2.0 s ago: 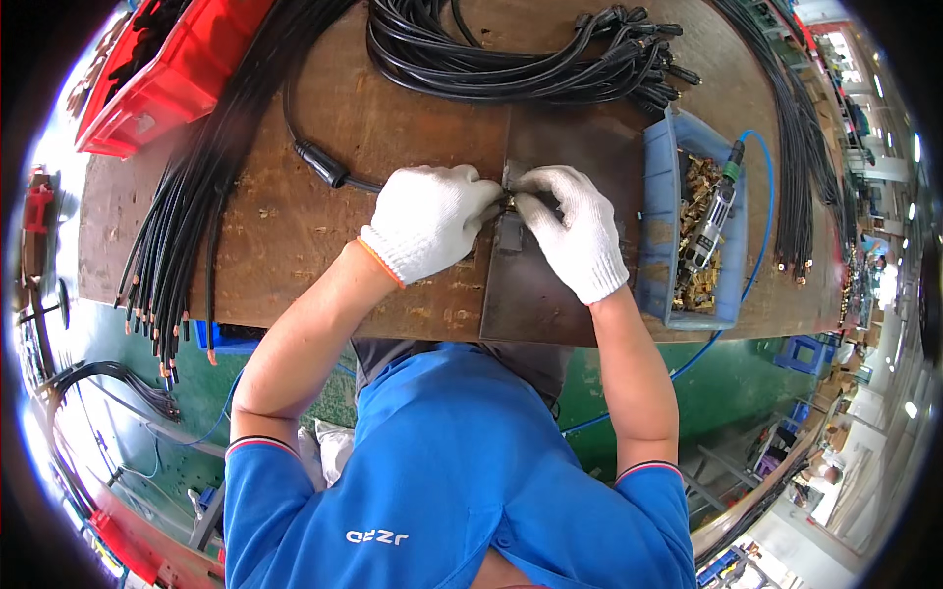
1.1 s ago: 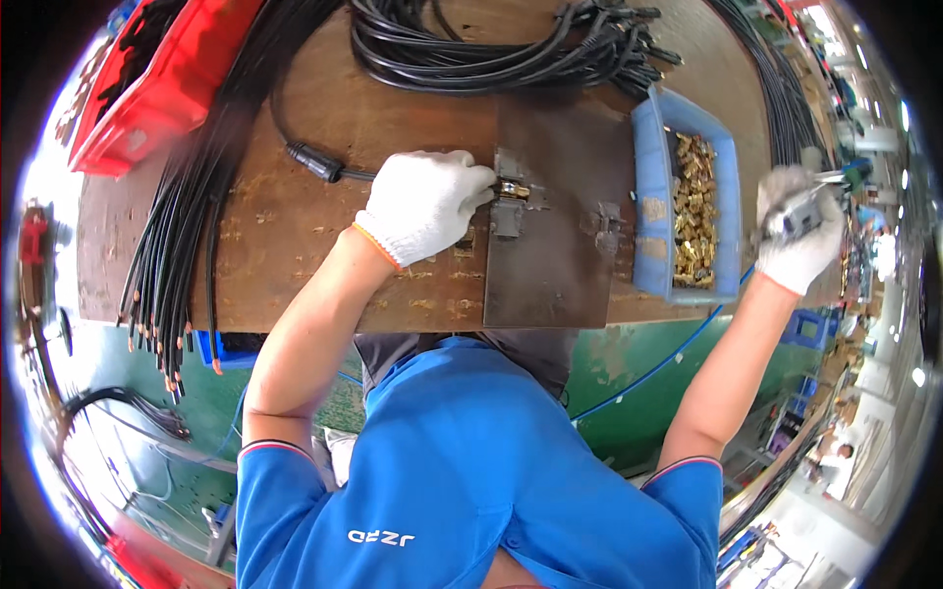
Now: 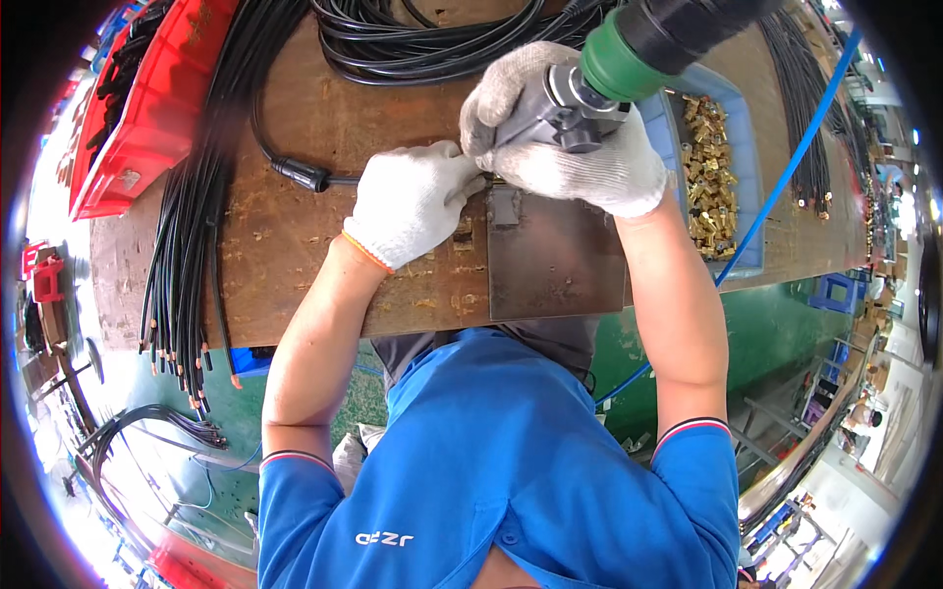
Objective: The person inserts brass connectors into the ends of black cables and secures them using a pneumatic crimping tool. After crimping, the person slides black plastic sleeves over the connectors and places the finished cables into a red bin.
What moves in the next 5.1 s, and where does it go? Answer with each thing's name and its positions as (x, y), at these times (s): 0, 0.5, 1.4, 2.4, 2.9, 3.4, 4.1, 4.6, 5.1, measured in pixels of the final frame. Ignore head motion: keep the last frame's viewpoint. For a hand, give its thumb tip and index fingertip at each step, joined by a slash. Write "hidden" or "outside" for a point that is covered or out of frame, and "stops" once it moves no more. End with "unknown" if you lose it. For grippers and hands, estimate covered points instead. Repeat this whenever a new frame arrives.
silver and green pneumatic tool: (589, 88) (598, 92) (745, 145) (730, 160) stops
black cable: (256, 118) (255, 117) (258, 119) (281, 105) (294, 75) (320, 82) (335, 101) (313, 108) (316, 83)
brass connector: (506, 178) (505, 180) (513, 197) (553, 199) (625, 137) (580, 196) (538, 224) (543, 218) (554, 145)
black plastic sleeve: (301, 172) (301, 172) (297, 178) (319, 168) (368, 142) (432, 188) (473, 212) (491, 205) (471, 149)
left hand: (473, 183)/(476, 169) (476, 184)/(479, 173) (479, 204)/(493, 179) (514, 221)/(517, 193) (362, 187)/(358, 116) (440, 224)/(448, 163) (498, 257)/(500, 194) (477, 234)/(504, 185) (482, 174)/(515, 103)
right hand: (491, 164)/(491, 119) (483, 126)/(498, 100) (734, 101)/(741, 115) (567, 186)/(545, 177) (646, 122)/(614, 118) (583, 213)/(580, 167) (555, 231)/(556, 207) (554, 224)/(559, 204) (522, 138)/(516, 126)

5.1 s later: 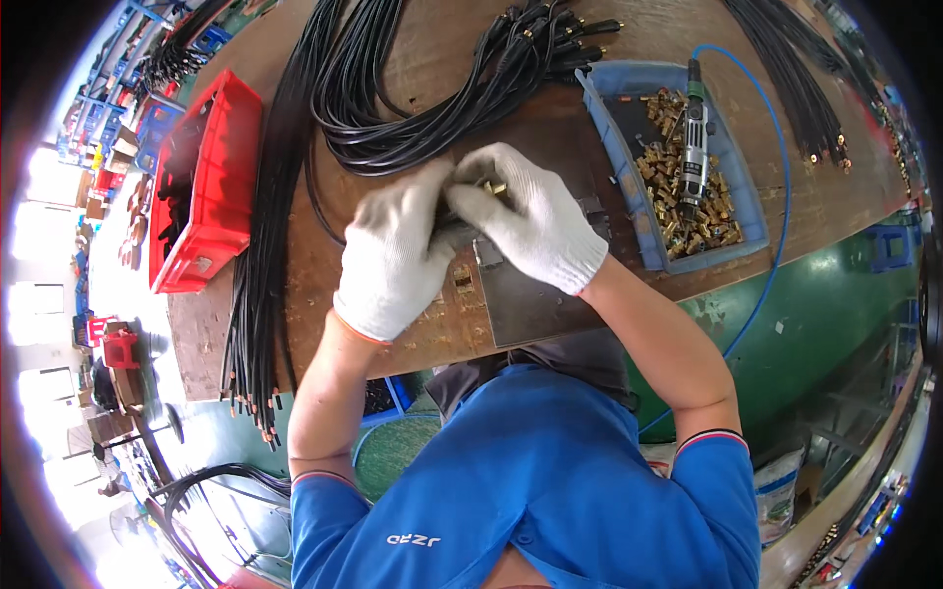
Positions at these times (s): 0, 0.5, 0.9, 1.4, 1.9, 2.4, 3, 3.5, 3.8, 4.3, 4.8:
black cable: (312, 191) (307, 137) (347, 100) (340, 95) (332, 119) (324, 155) (317, 217) (323, 205) (319, 209) (321, 216) (394, 181)
brass connector: (495, 188) hidden hidden hidden hidden hidden (462, 253) (461, 264) (481, 265) (495, 262) hidden
black plastic sleeve: (446, 209) (433, 137) hidden hidden hidden hidden (443, 240) (464, 256) (465, 248) (475, 248) hidden
left hand: (449, 226)/(450, 167) (378, 73)/(434, 97) (481, 122)/(499, 125) (475, 123)/(498, 116) (460, 131)/(480, 122) (457, 124)/(468, 130) (384, 198)/(451, 193) (410, 198)/(472, 190) (404, 197)/(472, 190) (407, 199)/(471, 193) (379, 282)/(366, 270)
right hand: (459, 193)/(467, 183) (504, 107)/(486, 120) (465, 102)/(441, 123) (474, 107)/(452, 123) (460, 115)/(445, 133) (505, 96)/(491, 107) (449, 277)/(449, 223) (452, 279)/(448, 233) (458, 285)/(461, 234) (465, 285)/(465, 228) (520, 203)/(509, 193)

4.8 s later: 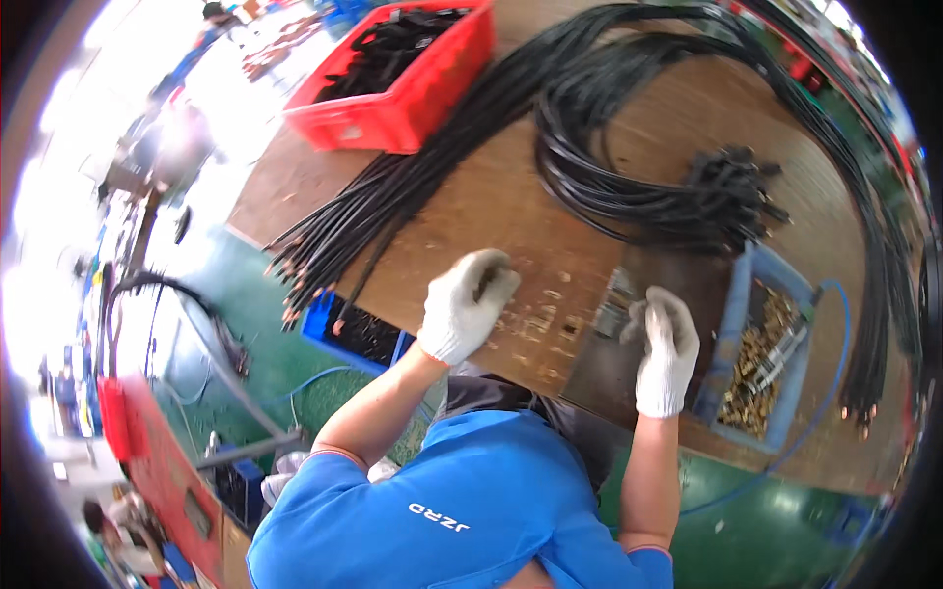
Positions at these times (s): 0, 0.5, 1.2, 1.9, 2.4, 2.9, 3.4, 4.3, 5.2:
black cable: (405, 214) (487, 170) (527, 184) (532, 173) (524, 169) (525, 169) (527, 165) (564, 178) (529, 168)
black plastic sleeve: hidden (461, 226) (521, 234) (508, 222) (493, 214) (499, 210) (496, 204) (515, 223) (500, 216)
left hand: (506, 277)/(500, 259) (444, 307)/(449, 276) (555, 321)/(558, 302) (570, 331)/(592, 326) (566, 319)/(588, 315) (577, 319)/(589, 308) (566, 308)/(587, 295) (563, 323)/(575, 315) (578, 308)/(606, 300)
right hand: (655, 304)/(648, 290) (604, 323)/(602, 309) (655, 353)/(660, 329) (598, 347)/(604, 345) (612, 353)/(614, 373) (600, 339)/(610, 317) (654, 321)/(629, 343) (619, 346)/(629, 345) (758, 345)/(763, 322)

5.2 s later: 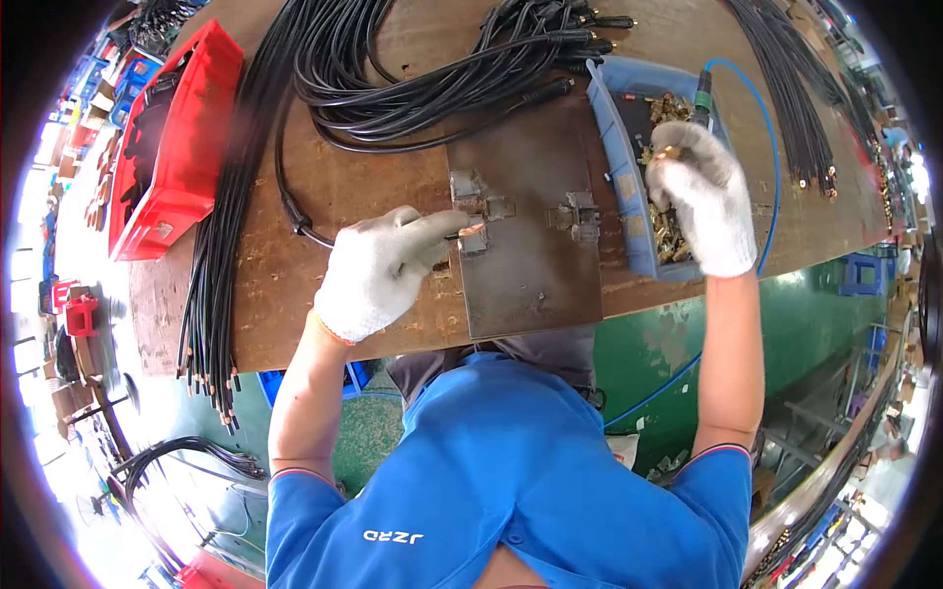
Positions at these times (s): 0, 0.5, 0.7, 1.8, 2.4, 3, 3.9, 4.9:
brass connector: (667, 153) (504, 222) (498, 220) (487, 213) (489, 219) (491, 226) (477, 240) (470, 226)
left hand: (433, 245)/(456, 218) (422, 244)/(446, 213) (421, 245)/(448, 211) (419, 251)/(460, 202) (412, 260)/(465, 205) (421, 263)/(463, 216) (440, 255)/(444, 237) (449, 243)/(450, 226)
right hand: (664, 169)/(656, 140) (531, 208)/(509, 200) (521, 206)/(500, 199) (513, 207)/(491, 195) (514, 214)/(493, 203) (515, 217)/(495, 206) (493, 228)/(482, 224) (488, 214)/(479, 218)

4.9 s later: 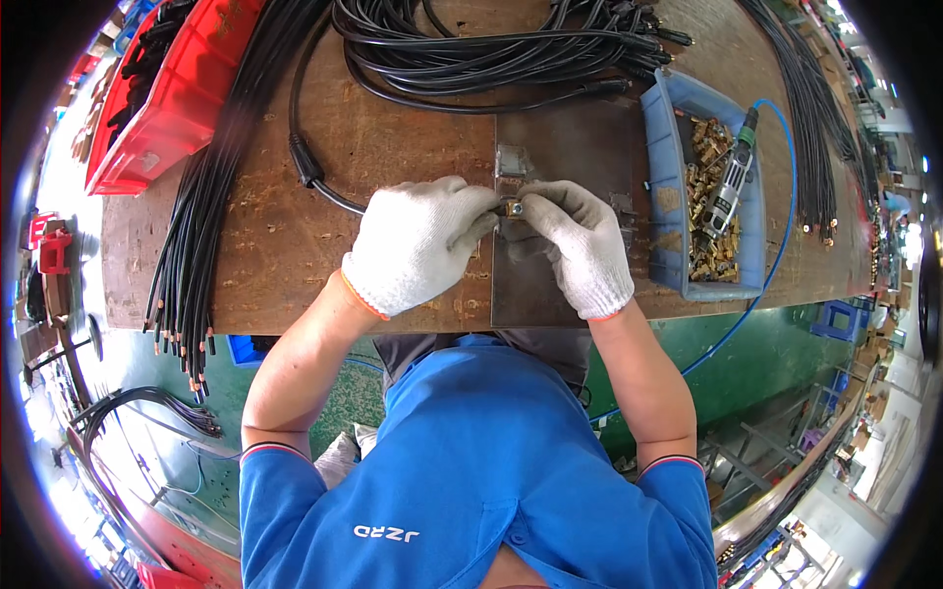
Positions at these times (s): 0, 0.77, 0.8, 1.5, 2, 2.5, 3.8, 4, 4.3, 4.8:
silver and green pneumatic tool: (734, 178) (734, 178) (734, 178) (799, 222) (681, 124) (647, 122) (762, 140) (760, 167) (725, 179) (730, 184)
black cable: (295, 97) (279, 112) (280, 112) (281, 106) (287, 99) (286, 103) (288, 96) (288, 98) (283, 97) (303, 93)
brass connector: (510, 208) (518, 189) (519, 189) (518, 186) (516, 186) (516, 186) (500, 182) (505, 193) (520, 192) (537, 193)
left hand: (485, 222)/(489, 204) (486, 193)/(488, 182) (486, 193)/(488, 182) (489, 188)/(489, 178) (485, 191)/(490, 177) (485, 193)/(489, 180) (472, 188)/(477, 169) (470, 199)/(477, 181) (480, 203)/(484, 185) (506, 212)/(512, 184)
right hand: (532, 199)/(517, 200) (612, 172)/(620, 156) (642, 169)/(650, 154) (820, 213)/(798, 176) (647, 96)/(659, 69) (530, 146)/(550, 103) (805, 104)/(791, 81) (756, 116)/(759, 131) (715, 160)/(737, 165) (554, 191)/(535, 178)

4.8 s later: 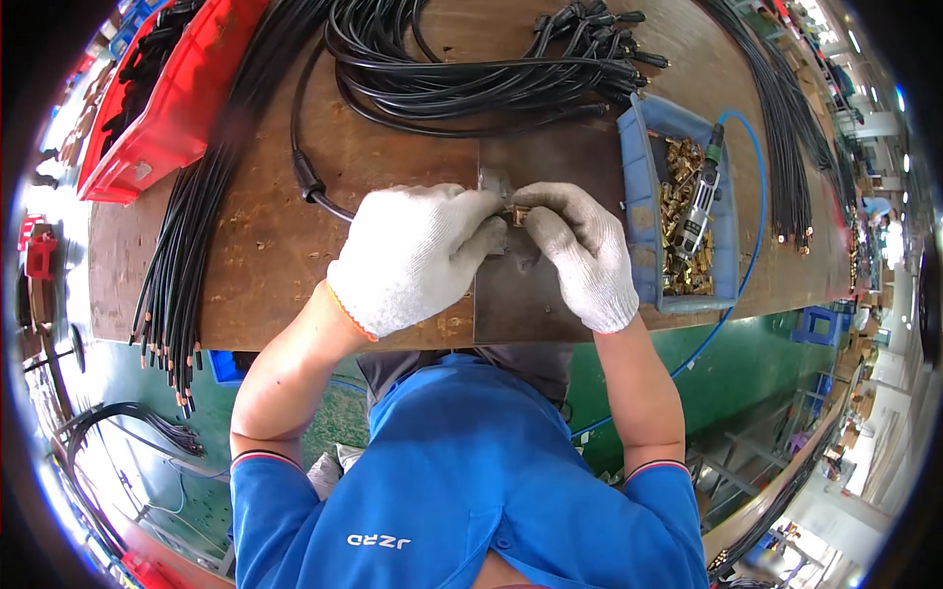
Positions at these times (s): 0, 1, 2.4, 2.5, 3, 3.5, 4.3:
black cable: (296, 115) (306, 97) (365, 133) (362, 131) (330, 131) (341, 96) (413, 58)
brass connector: (516, 215) (569, 184) (510, 259) (509, 258) (503, 221) hidden hidden
black plastic sleeve: (306, 177) (338, 168) (441, 247) (444, 247) (456, 225) (438, 126) hidden
left hand: (486, 233)/(492, 206) (328, 193)/(338, 144) (476, 289)/(480, 236) (469, 283)/(482, 233) (459, 250)/(496, 160) (421, 32)/(502, 45) (550, 131)/(546, 144)
right hand: (531, 213)/(514, 200) (591, 175)/(561, 168) (524, 272)/(528, 248) (524, 269)/(526, 248) (482, 241)/(489, 208) (525, 124)/(493, 136) (518, 121)/(493, 116)

